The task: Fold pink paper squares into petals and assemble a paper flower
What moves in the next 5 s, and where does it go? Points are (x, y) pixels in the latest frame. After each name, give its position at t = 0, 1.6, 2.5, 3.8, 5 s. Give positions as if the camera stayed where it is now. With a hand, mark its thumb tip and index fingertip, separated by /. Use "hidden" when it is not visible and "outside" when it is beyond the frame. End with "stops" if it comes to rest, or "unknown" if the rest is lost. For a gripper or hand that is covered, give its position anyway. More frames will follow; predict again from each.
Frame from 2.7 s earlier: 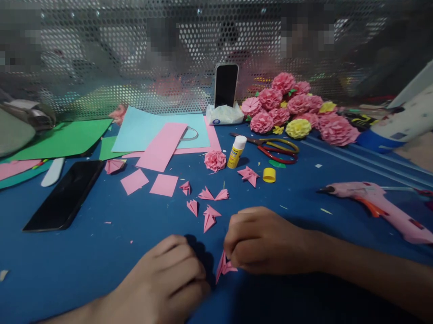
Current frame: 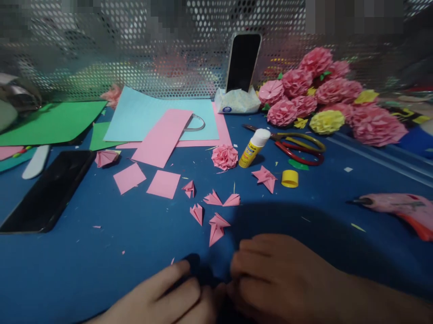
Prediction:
left hand: (207, 298)/(218, 295) (213, 291)/(222, 291) (204, 304)/(226, 293) (208, 301)/(223, 297) (209, 303)/(231, 296)
right hand: (232, 292)/(238, 298) (243, 295)/(241, 297) outside (241, 287)/(245, 289) (242, 292)/(249, 296)

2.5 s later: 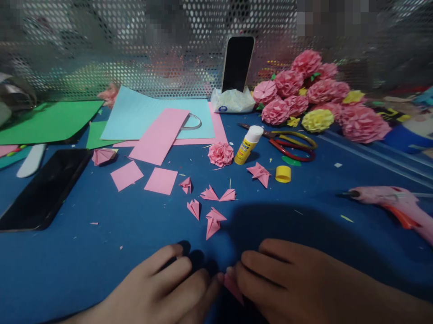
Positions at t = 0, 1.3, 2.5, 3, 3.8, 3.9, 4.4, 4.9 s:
left hand: (202, 291)/(223, 283) (205, 289)/(220, 288) (207, 291)/(228, 285) (208, 285)/(225, 282) (205, 289)/(226, 283) (206, 288)/(223, 283) (216, 291)/(221, 290) (215, 301)/(234, 287)
right hand: (258, 317)/(263, 314) (238, 276)/(242, 278) (238, 279)/(245, 285) (241, 285)/(244, 290) (239, 282)/(245, 285) (244, 285)/(244, 286) (253, 296)/(259, 304) (238, 282)/(247, 276)

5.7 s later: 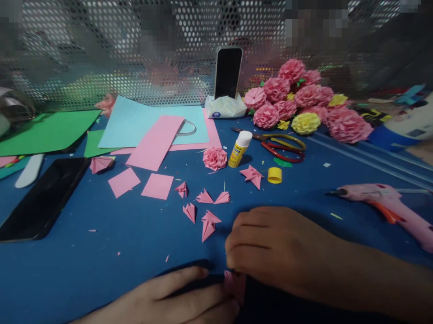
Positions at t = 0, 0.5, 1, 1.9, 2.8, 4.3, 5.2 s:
folded pink paper petal: (235, 284) (235, 285) (235, 286) (233, 287) (231, 294) (226, 288) (230, 284)
left hand: outside/(240, 323) (212, 319)/(237, 306) (212, 310)/(236, 297) (219, 319)/(236, 301) (232, 284)/(226, 286) (228, 277)/(226, 291) (231, 273)/(220, 275)
right hand: (237, 268)/(238, 271) (240, 299)/(245, 276) (244, 298)/(238, 293) (235, 292)/(238, 297) (239, 303)/(237, 296) (243, 310)/(238, 301) (246, 315)/(232, 308)

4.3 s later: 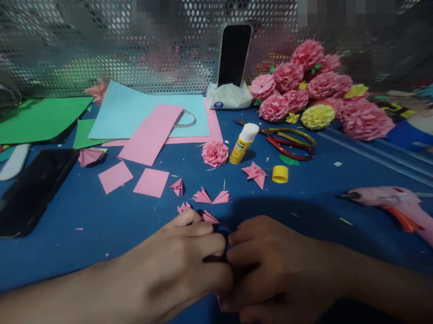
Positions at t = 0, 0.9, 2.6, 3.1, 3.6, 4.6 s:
folded pink paper petal: (221, 300) (225, 293) (225, 288) (225, 288) (223, 289) (222, 291)
left hand: (223, 288)/(220, 303) (227, 281)/(215, 282) unknown
right hand: outside/(234, 312) outside/(226, 322) (244, 321)/(247, 306) outside/(233, 312) outside/(233, 315) (230, 307)/(227, 290)

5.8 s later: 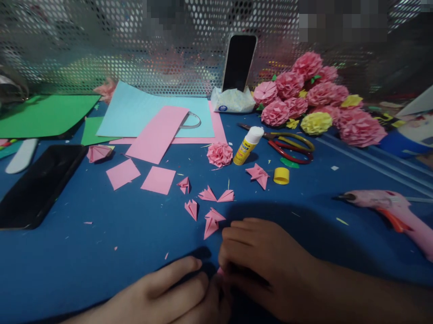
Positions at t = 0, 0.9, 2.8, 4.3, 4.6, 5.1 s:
folded pink paper petal: (221, 274) (221, 275) (225, 279) (230, 239) stops
pink paper square: (158, 180) (158, 180) (158, 180) (158, 180) (160, 181) (234, 319)
left hand: (206, 302)/(229, 298) (203, 287)/(225, 288) (206, 301)/(225, 291) (162, 174)/(165, 163) (166, 171)/(168, 163) (242, 307)/(219, 289)
right hand: (225, 274)/(230, 275) (223, 275)/(230, 276) (240, 276)/(226, 269) (262, 209)/(270, 236) (261, 210)/(271, 238) (254, 223)/(262, 249)

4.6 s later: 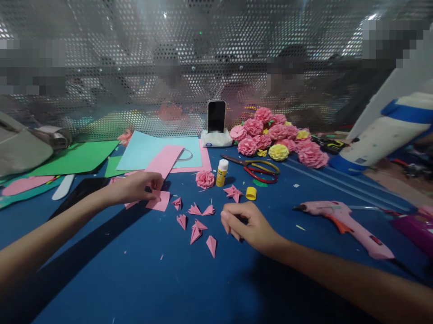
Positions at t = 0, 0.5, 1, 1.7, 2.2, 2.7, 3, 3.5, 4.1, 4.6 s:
pink paper square: (159, 201) (198, 276) (205, 278) (204, 280) stops
left hand: (164, 193)/(166, 187) (200, 262)/(190, 258) (195, 261)/(201, 263) (190, 272)/(197, 284) (192, 272)/(198, 282) (192, 273)/(195, 285) (194, 272)/(196, 280) (194, 273)/(195, 279) (196, 271)/(192, 284) (199, 277)/(196, 277)
right hand: (220, 211)/(231, 233) (218, 222)/(227, 242) (206, 261)/(209, 257) (207, 278)/(208, 274) (208, 281)/(204, 275) (208, 283)/(205, 277) (209, 286)/(206, 280) (207, 283)/(205, 279) stops

